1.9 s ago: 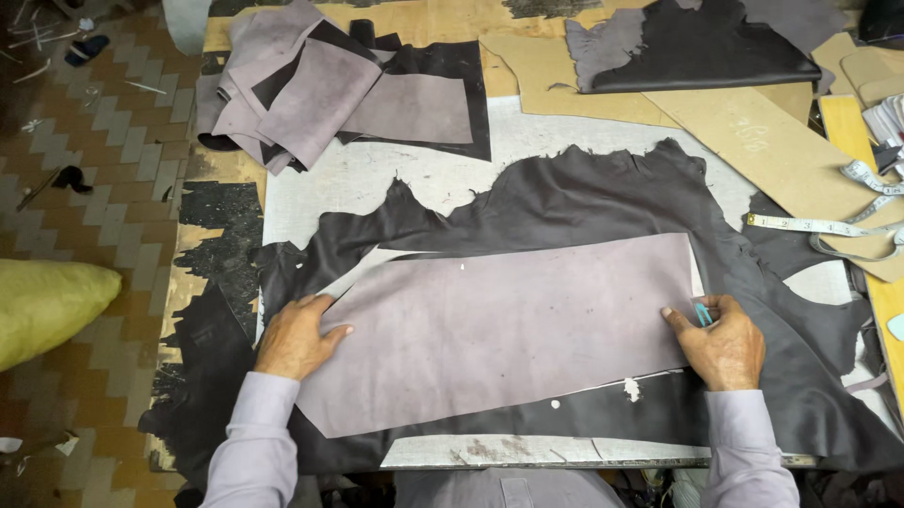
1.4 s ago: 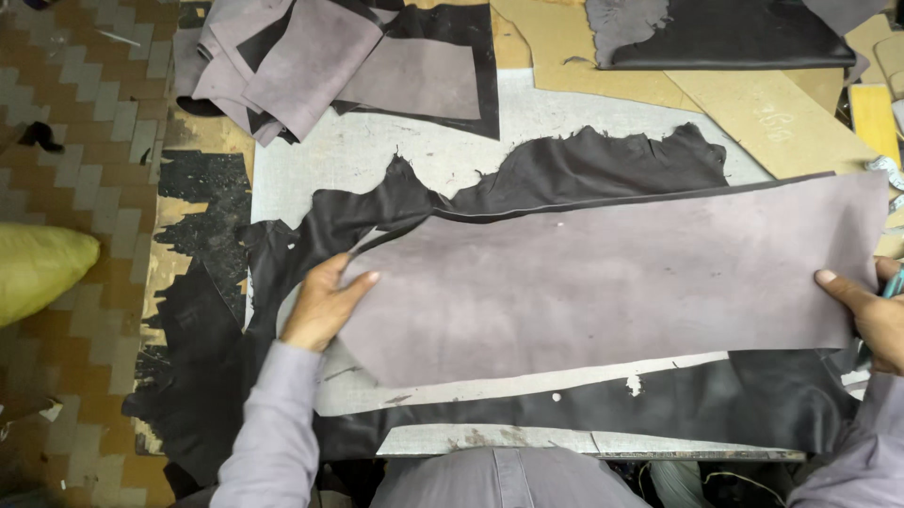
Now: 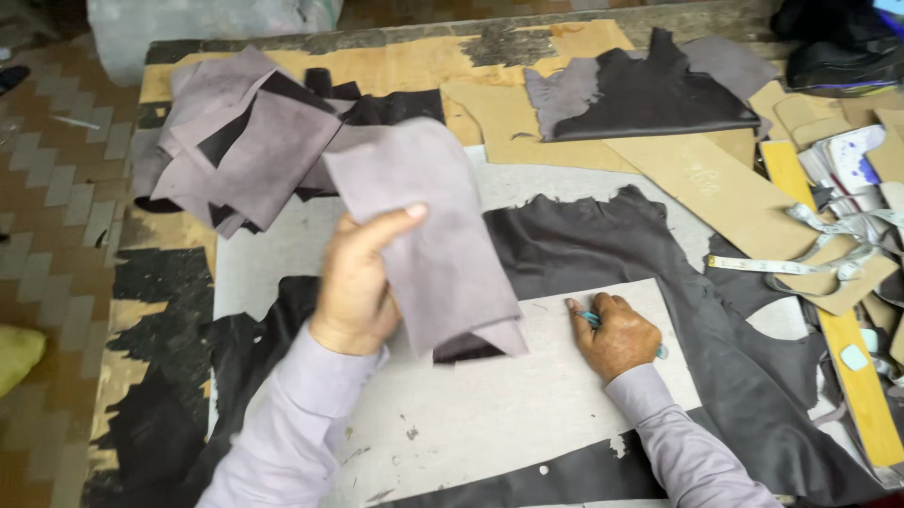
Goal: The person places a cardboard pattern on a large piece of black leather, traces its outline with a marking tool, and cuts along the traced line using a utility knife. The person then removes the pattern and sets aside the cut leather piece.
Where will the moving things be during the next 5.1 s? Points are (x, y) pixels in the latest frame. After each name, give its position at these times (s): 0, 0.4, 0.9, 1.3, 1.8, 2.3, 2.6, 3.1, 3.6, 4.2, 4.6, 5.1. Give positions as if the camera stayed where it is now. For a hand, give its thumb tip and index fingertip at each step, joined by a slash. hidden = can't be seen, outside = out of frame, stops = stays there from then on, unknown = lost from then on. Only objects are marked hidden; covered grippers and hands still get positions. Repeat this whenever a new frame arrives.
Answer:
large lilac-backed leather panel: (431, 240) (332, 91) (337, 24) (354, 216) stops
teal-handled cutting knife: (590, 319) (591, 319) (590, 320) (592, 320) (806, 436) (850, 464) (854, 455) (838, 424) (729, 452) (575, 493) (556, 491) (531, 488)
black leather hide: (579, 247) (579, 247) (579, 247) (579, 247) (568, 261) (586, 269) (592, 275) (565, 270) (565, 291) (525, 302) (505, 298) (528, 291)
small tapered black leather scrap: hidden hidden hidden hidden hidden hidden hidden hidden hidden (521, 458) (518, 459) (497, 464)
left hand: (413, 212)/(420, 176) (269, 123)/(269, 86) (310, 35)/(311, 2) (382, 271)/(361, 262) (488, 489)/(482, 477) (476, 482)/(479, 471) (474, 471)/(465, 445) (436, 458)/(419, 454) (435, 465)/(420, 455) (448, 410)/(441, 403) (447, 412)/(447, 400) (471, 435)/(473, 425)
right hand: (573, 301)/(597, 312) (572, 300)/(596, 311) (573, 303)/(596, 315) (573, 299)/(596, 313) (768, 417)/(804, 415) (801, 449)/(849, 455) (811, 437)/(834, 444) (799, 430)/(845, 420) (606, 459)/(607, 429) outside/(571, 475) (415, 479)/(398, 451) outside/(527, 446)

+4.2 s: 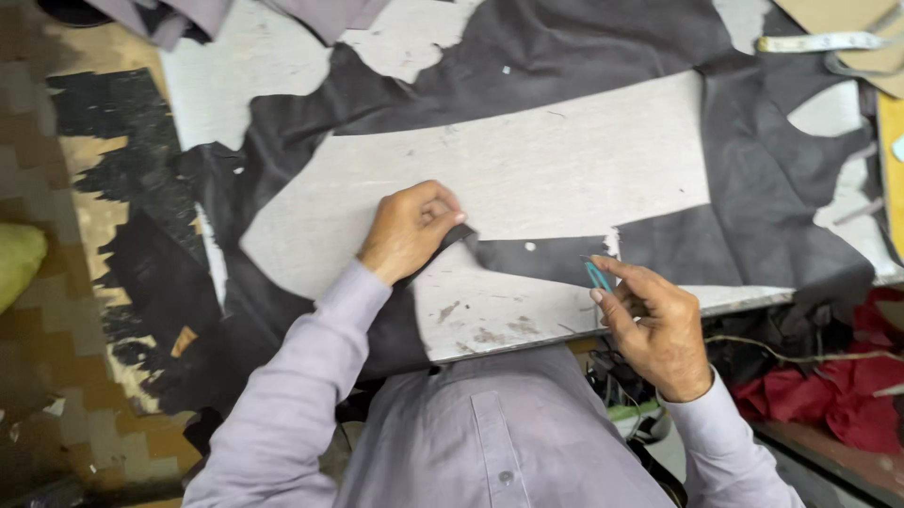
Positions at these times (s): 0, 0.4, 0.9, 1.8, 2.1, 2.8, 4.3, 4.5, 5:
teal-handled cutting knife: (599, 278) (580, 276) (554, 273) (856, 327) (841, 346) outside hidden hidden (446, 224)
black leather hide: (551, 56) (526, 60) (553, 44) (607, 32) (623, 25) (691, 89) (541, 265) (539, 264) (415, 268)
small tapered black leather scrap: (540, 258) (537, 261) (515, 267) hidden hidden hidden hidden hidden hidden
left hand: (460, 218)/(452, 213) (459, 224)/(458, 211) (486, 242)/(488, 234) (729, 86)/(742, 26) (730, 78)/(728, 69) (653, 92)/(647, 83) (238, 222)/(221, 211) (304, 217)/(303, 203) (240, 329)/(226, 316)
right hand: (594, 300)/(595, 262) (431, 286)/(411, 259) (528, 298)/(551, 233) (839, 286)/(870, 275) (823, 306)/(829, 309) outside (664, 130)/(667, 122) (637, 140)/(640, 133) (435, 232)/(426, 219)

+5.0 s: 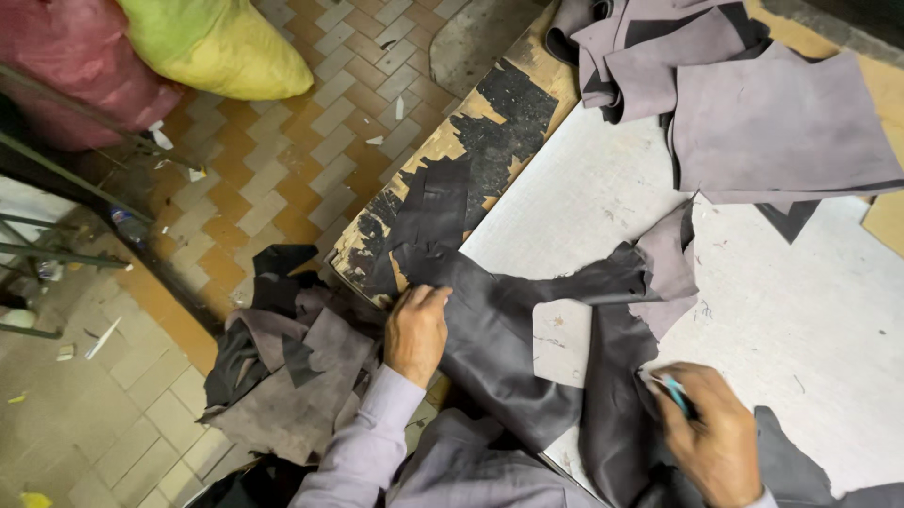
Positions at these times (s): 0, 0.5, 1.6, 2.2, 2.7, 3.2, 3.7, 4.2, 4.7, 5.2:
teal-handled cutting knife: (675, 395) (467, 229) (462, 231) (466, 233) (452, 240) (494, 295) (470, 238) (468, 242) (454, 174) (573, 134)
black leather hide: (614, 395) (485, 347) (484, 347) (498, 354) (504, 362) (498, 369) (484, 343) stops
small brown cardboard pattern: (406, 259) (406, 259) (406, 259) (406, 259) (406, 259) hidden hidden hidden hidden (431, 232)
black rectangular leather strip: (412, 219) (412, 219) (412, 219) (412, 219) (412, 219) (412, 219) (412, 219) (412, 219) (427, 192) (505, 147)
black rectangular leather strip: (444, 200) (444, 200) (444, 200) (444, 200) (444, 200) (444, 200) (444, 200) (452, 182) (447, 219) (538, 169)
left hand: (444, 296)/(446, 281) (426, 306)/(401, 276) (424, 324)/(425, 305) (440, 334)/(444, 316) (451, 355)/(444, 324) (452, 347)/(409, 309) (407, 291)/(400, 250) (411, 254)/(416, 203) (411, 239)/(412, 203) (383, 237)/(387, 234)
right hand: (658, 390)/(661, 375) (461, 232)/(451, 210) (462, 231)/(458, 225) (465, 232)/(464, 226) (444, 239)/(449, 238) (484, 297)/(467, 270) (457, 237)/(467, 228) (460, 244)/(463, 228) (437, 192)/(448, 175) (534, 127)/(549, 108)

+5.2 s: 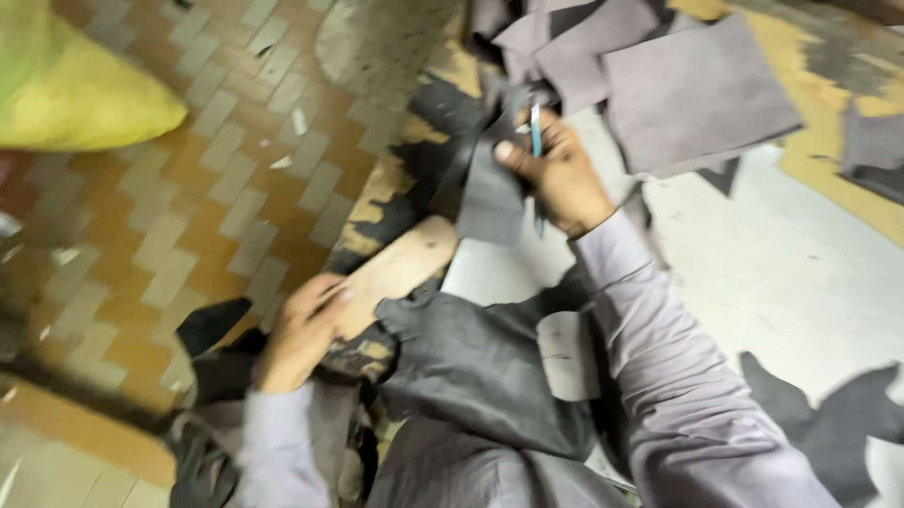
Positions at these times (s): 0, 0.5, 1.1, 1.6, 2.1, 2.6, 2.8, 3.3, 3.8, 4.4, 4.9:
teal-handled cutting knife: (537, 148) (830, 212) (885, 504) outside (893, 457) (883, 436) outside (802, 503) outside outside outside
black leather hide: (494, 374) (494, 374) (494, 374) (656, 422) (663, 403) (677, 342) (717, 356) (667, 377) (710, 419) (791, 418) (795, 399)
small brown cardboard pattern: (395, 271) (381, 274) (753, 423) outside stops
black rectangular leather strip: (459, 169) (665, 192) (681, 217) stops
black rectangular leather strip: (494, 181) (739, 195) (767, 237) stops
left hand: (348, 296)/(350, 289) (334, 333)/(331, 304) (633, 406)/(612, 372) (618, 345)/(611, 327) (632, 353)/(603, 281) (556, 306)/(540, 243) (639, 351)/(635, 320) (623, 361)/(607, 341) (694, 364)/(679, 318) (730, 353)/(719, 343) (753, 360)/(760, 334)
right hand: (493, 148)/(505, 125) (776, 188)/(819, 168) (846, 477)/(838, 461) (847, 442)/(897, 430) (851, 450)/(880, 444) (865, 422)/outside (797, 481)/(848, 480) (756, 488)/(759, 470) outside outside (891, 446)/outside

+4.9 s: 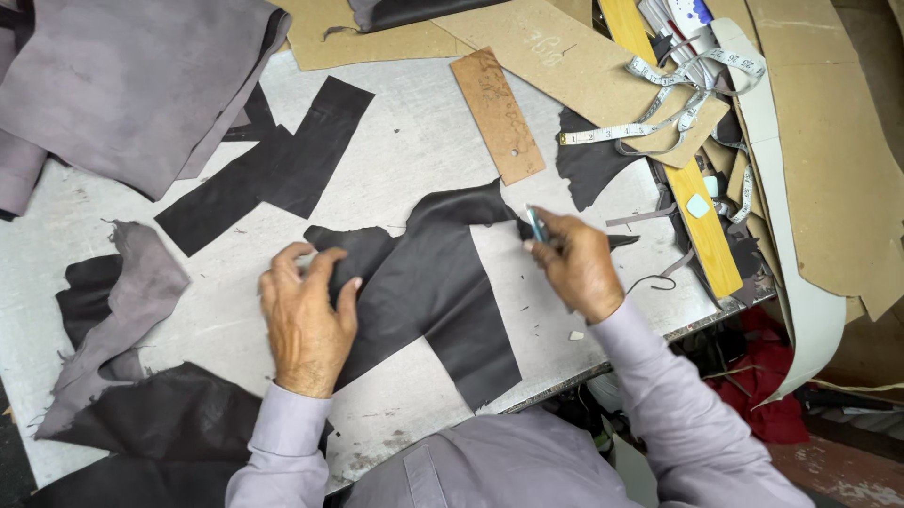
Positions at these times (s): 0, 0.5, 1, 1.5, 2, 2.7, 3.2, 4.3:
teal-handled cutting knife: (537, 226) (575, 267) (615, 310) (656, 354) (776, 318) (671, 476) (637, 410) (591, 210)
black leather hide: (421, 282) (462, 306) (481, 333) (481, 333) (481, 333) (481, 333) (389, 298) (376, 289)
small brown cardboard pattern: (497, 116) (497, 116) (497, 116) (497, 116) (497, 116) (497, 116) (497, 116) (551, 138)
ragged black leather offcut: hidden (594, 280) (591, 296) (620, 242) (617, 261) hidden hidden hidden
left hand: (358, 285)/(343, 259) (529, 209)/(535, 200) (565, 260)/(578, 244) (608, 231)/(626, 230) (481, 215)/(496, 186) (400, 379)/(400, 350) (341, 351)/(309, 343) (520, 387)/(483, 286)
right hand: (530, 246)/(533, 210) (520, 237)/(520, 218) (490, 262)/(508, 272) (598, 347)/(649, 329) (797, 333)/(705, 286) outside/(661, 468) (633, 422)/(618, 422) (574, 173)/(557, 163)

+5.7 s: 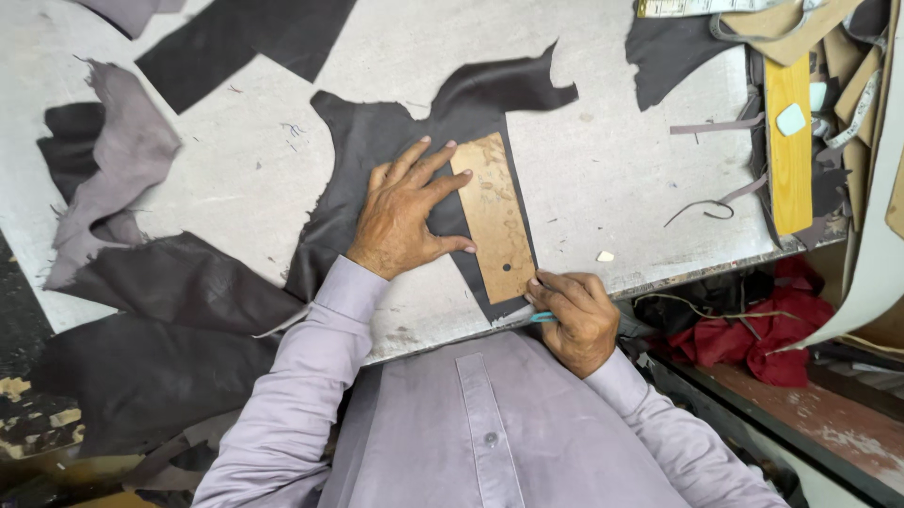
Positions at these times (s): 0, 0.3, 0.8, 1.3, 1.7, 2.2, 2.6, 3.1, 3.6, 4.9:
teal-handled cutting knife: (541, 317) (545, 316) (546, 319) (548, 320) (655, 254) (492, 140) (489, 179) (486, 225) (462, 184) (577, 250)
small brown cardboard pattern: (494, 217) (484, 221) (483, 219) (483, 206) (483, 206) (483, 206) (483, 206) (483, 206) (483, 206) (503, 268)
left hand: (470, 259)/(468, 180) (495, 269)/(487, 193) (508, 309)/(501, 204) (513, 312)/(504, 209) (516, 313)/(504, 212) (515, 295)/(506, 196) (517, 291)/(505, 192) (486, 146)/(481, 145) (484, 155)/(497, 152) (498, 253)/(498, 162)
right hand: (531, 297)/(532, 281) (528, 295)/(530, 283) (528, 292)/(535, 284) (535, 296)/(540, 289) (624, 230)/(618, 230) (521, 140)/(499, 136) (506, 143)/(495, 137) (489, 239)/(485, 211) (459, 192)/(457, 167) (594, 265)/(576, 248)

